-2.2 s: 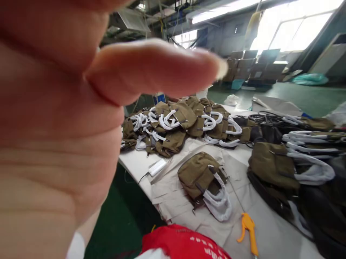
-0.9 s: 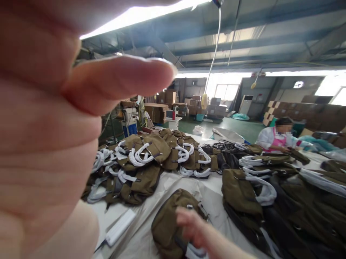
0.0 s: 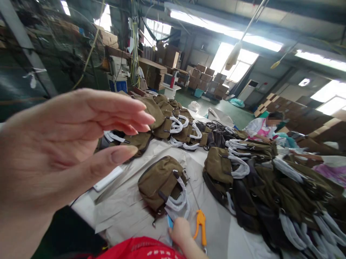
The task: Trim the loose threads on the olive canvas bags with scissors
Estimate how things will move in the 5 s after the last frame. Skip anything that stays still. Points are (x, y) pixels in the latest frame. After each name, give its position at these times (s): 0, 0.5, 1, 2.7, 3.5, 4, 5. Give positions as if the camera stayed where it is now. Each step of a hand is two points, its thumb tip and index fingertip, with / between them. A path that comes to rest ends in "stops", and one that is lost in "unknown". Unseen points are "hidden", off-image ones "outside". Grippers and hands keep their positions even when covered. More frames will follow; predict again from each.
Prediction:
small blue paper slip: (170, 222) (171, 235) (171, 228) (180, 192) (115, 220) (105, 231) hidden
right hand: (172, 230)/(173, 226) (181, 224)/(178, 227) (177, 222)/(176, 225) (183, 192)/(182, 194) (126, 209)/(127, 206) (110, 242)/(107, 232) (121, 252)/(120, 247)

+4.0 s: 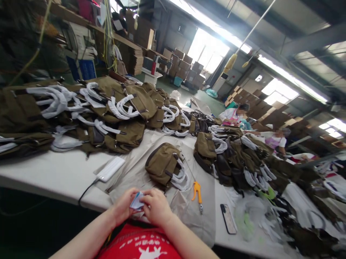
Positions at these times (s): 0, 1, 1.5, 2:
left hand: (141, 192)/(143, 196) outside (63, 185)/(60, 187) (130, 166)/(127, 164)
right hand: (142, 208)/(137, 203) (148, 215)/(145, 214) (146, 217)/(142, 212) (177, 203)/(178, 205)

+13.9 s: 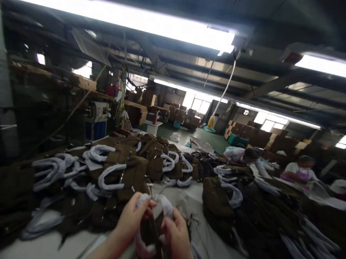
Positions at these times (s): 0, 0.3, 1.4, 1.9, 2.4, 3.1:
olive canvas bag with white-wrapped handles: (153, 229) (171, 248) outside outside outside outside
left hand: (152, 198)/(148, 206) (128, 234)/(123, 257) unknown
right hand: (165, 216)/(162, 217) (201, 205)/(204, 216) outside outside outside outside

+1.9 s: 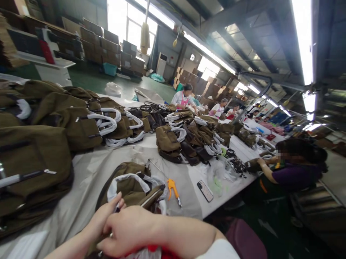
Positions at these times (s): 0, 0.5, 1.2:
olive canvas bag with white-wrapped handles: (139, 206) (145, 207) (133, 221)
right hand: (92, 256)/(106, 241) outside/(115, 258) (105, 258)/(103, 257)

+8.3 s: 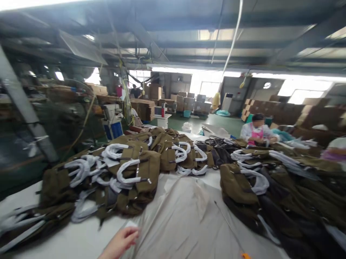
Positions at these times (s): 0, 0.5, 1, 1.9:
olive canvas bag with white-wrapped handles: (142, 175) (140, 172) (148, 179) (205, 254)
left hand: (142, 232)/(140, 232) (125, 185)/(123, 184) (153, 172)/(153, 173) (186, 230)/(192, 222)

